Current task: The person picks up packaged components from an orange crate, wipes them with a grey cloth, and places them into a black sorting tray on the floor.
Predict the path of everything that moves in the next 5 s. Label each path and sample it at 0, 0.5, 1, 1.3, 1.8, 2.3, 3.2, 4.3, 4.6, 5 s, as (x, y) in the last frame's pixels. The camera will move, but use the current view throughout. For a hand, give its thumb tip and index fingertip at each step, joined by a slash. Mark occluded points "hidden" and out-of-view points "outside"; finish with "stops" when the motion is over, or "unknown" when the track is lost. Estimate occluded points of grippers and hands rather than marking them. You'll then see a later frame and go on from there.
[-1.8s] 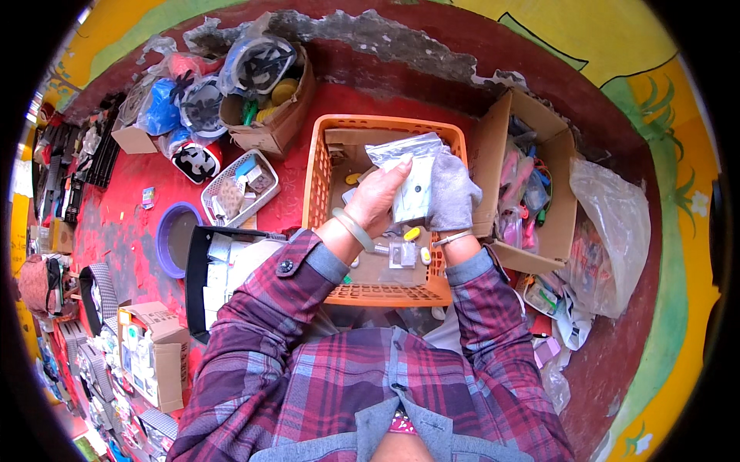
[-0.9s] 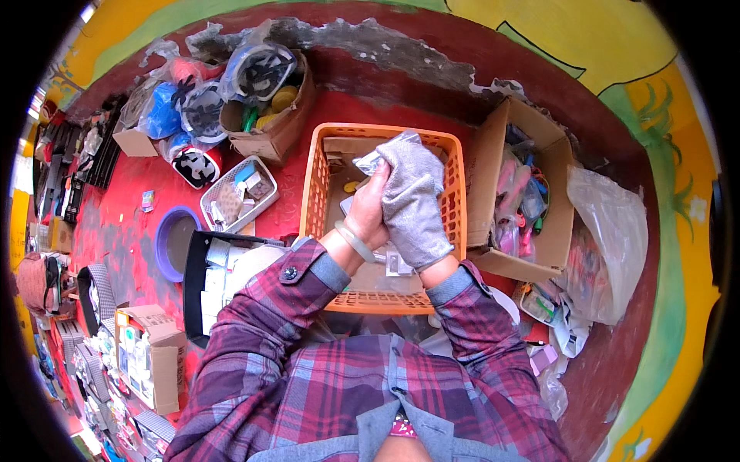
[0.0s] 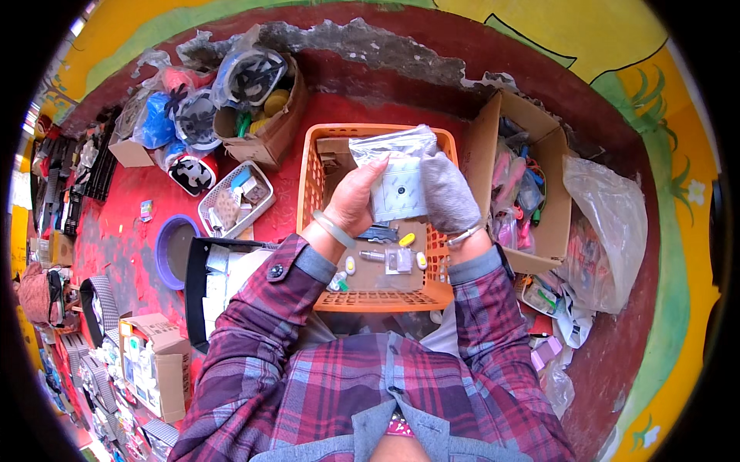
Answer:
white square component in clear plastic bag: (398, 177) (400, 182) (403, 184) (403, 184) (407, 188) (361, 155) (389, 170) (355, 155) (356, 154) (363, 161)
grey cloth: (449, 192) (449, 194) (453, 191) (457, 192) (462, 189) (484, 189) (451, 195) (410, 213) (445, 179) (387, 162)
left hand: (384, 157)/(404, 156) (384, 159)/(404, 160) (390, 161)/(409, 162) (384, 161)/(406, 160) (381, 161)/(402, 160) (324, 137)/(344, 129) (354, 149)/(378, 144) (316, 136)/(336, 128) (324, 137)/(340, 127) (373, 163)/(397, 157)
right hand: (420, 160)/(412, 143) (424, 174)/(428, 157) (437, 165)/(441, 164) (446, 162)/(450, 155) (446, 152)/(448, 151) (462, 165)/(464, 164) (435, 165)/(437, 163) (441, 189)/(444, 191) (463, 160)/(455, 161) (374, 200)/(378, 168)

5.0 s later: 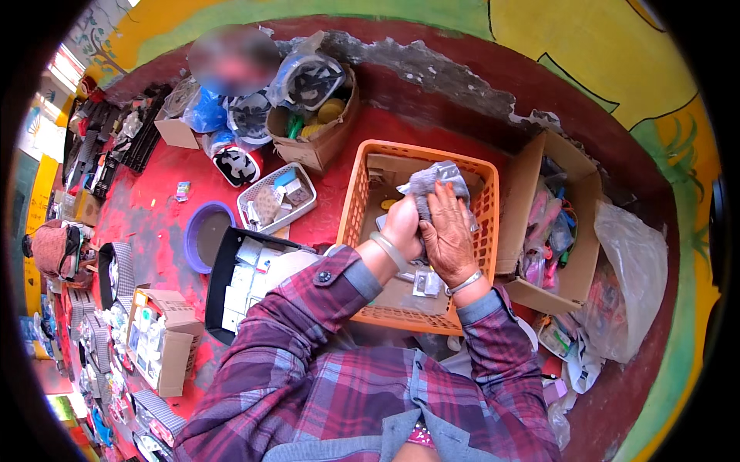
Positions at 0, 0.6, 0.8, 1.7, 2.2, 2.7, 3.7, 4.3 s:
white square component in clear plastic bag: (416, 182) (422, 188) (431, 168) (436, 178) (429, 172) (442, 196) (461, 174) (432, 176)
grey cloth: (439, 187) (446, 181) (453, 178) (488, 211) (510, 208) (476, 209) (496, 211) (512, 204)
left hand: (425, 186)/(448, 184) (423, 183)/(449, 176) (412, 167)/(444, 161) (394, 154)/(432, 145) (419, 173)/(428, 142) (444, 214)/(453, 186) (441, 181)/(450, 171) (410, 171)/(424, 162)
right hand: (422, 222)/(430, 192) (443, 204)/(447, 175) (437, 213)/(441, 184) (520, 188)/(505, 180) (534, 209)/(529, 171) (486, 203)/(492, 167) (522, 195)/(521, 179) (557, 197)/(533, 174)

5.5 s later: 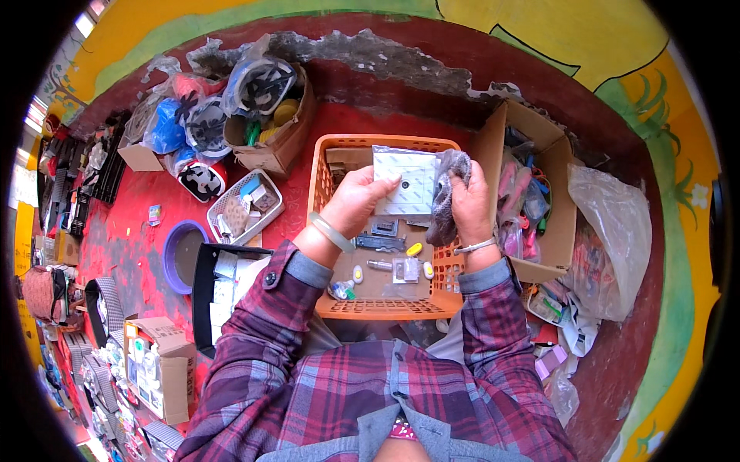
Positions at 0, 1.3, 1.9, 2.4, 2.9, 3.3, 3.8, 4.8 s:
white square component in clear plastic bag: (407, 182) (442, 166) (410, 198) (409, 193) (396, 200) (394, 198) (357, 160) (384, 180)
grey cloth: (447, 194) (400, 177) (487, 161) (412, 191) (422, 208) (429, 210) (466, 192) (417, 202)
left hand: (397, 177)/(409, 171) (405, 186)/(414, 167) (400, 176)/(412, 173) (405, 194)/(404, 194) (390, 171)/(390, 180) (380, 161)/(386, 172) (310, 132)/(328, 135) (357, 149)/(370, 155)
right hand: (448, 170)/(450, 161) (401, 193)/(406, 160) (518, 159)/(498, 145) (409, 208)/(408, 182) (412, 215)/(413, 194) (422, 218)/(418, 198) (483, 190)/(469, 175) (418, 190)/(417, 166)

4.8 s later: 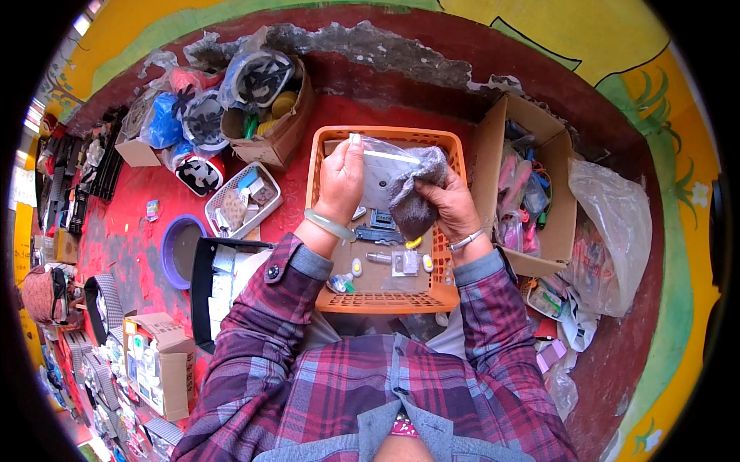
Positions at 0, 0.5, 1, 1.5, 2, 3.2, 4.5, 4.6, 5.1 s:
white square component in clear plastic bag: (384, 172) (383, 176) (379, 175) (398, 163) (366, 143) (428, 210) (382, 146) (385, 151) (358, 145)
grey cloth: (417, 194) (418, 189) (421, 197) (390, 198) (422, 212) (467, 194) (380, 175) (370, 188) (401, 224)
left hand: (357, 140)/(370, 147) (352, 138)/(372, 143) (345, 138)/(362, 139) (379, 154)/(407, 160) (345, 131)/(370, 122) (411, 233)/(441, 203) (361, 152)/(387, 144) (357, 152)/(380, 149) (328, 137)/(360, 120)
right hand: (418, 182)/(418, 158) (421, 174)/(422, 154) (421, 186)/(415, 165) (400, 215)/(390, 199) (430, 204)/(421, 185) (484, 155)/(473, 159) (382, 208)/(379, 168) (375, 220)/(366, 181) (427, 227)/(410, 209)

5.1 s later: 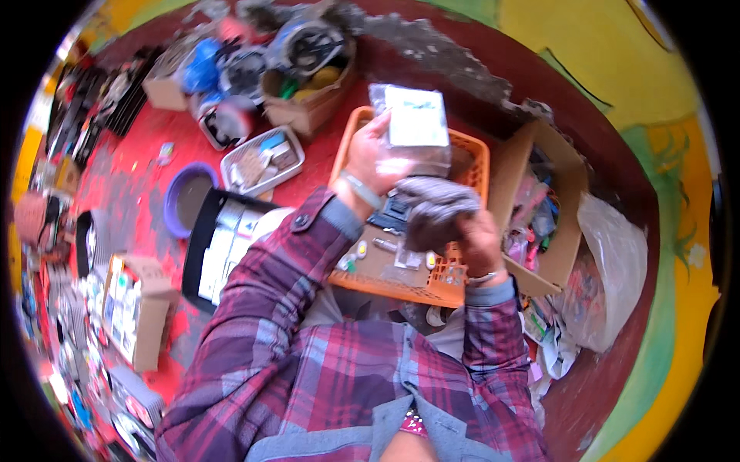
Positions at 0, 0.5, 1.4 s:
white square component in clear plastic bag: (414, 125) (177, 218) (215, 251)
grey cloth: (435, 208) (479, 241) (460, 260)
left hand: (388, 110)/(421, 103) (172, 229)/(183, 211) (226, 261)/(226, 251)
right hand: (459, 216)/(445, 196) (499, 239)/(482, 216) (482, 239)/(470, 231)

